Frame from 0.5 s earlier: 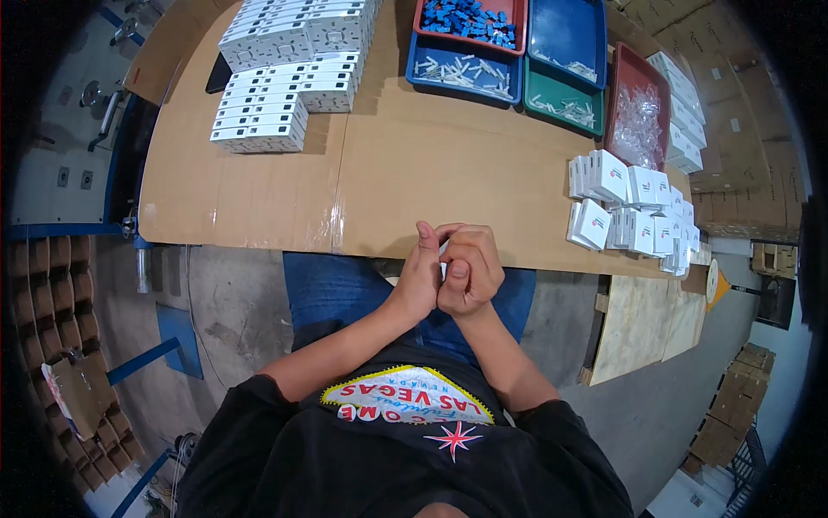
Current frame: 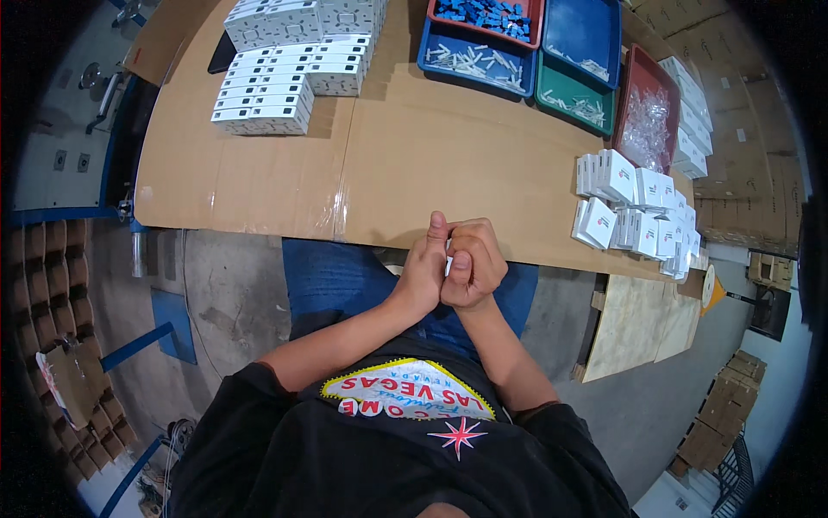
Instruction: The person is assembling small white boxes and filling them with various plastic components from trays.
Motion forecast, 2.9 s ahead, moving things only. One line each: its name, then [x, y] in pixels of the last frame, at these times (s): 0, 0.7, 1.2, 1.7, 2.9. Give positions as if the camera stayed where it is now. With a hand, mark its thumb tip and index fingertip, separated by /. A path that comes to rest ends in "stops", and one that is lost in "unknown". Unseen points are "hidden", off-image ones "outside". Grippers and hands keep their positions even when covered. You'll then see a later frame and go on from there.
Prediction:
small white cardboard box: [448, 264] [441, 243] [436, 229] [452, 219] [452, 224]
left hand: [427, 217]/[460, 248] [431, 214]/[457, 254] [399, 188]/[450, 187] [441, 236]/[454, 182] [458, 245]/[457, 198]
right hand: [451, 247]/[449, 246] [444, 239]/[445, 244] [523, 217]/[521, 207] [447, 228]/[472, 180] [458, 237]/[486, 182]

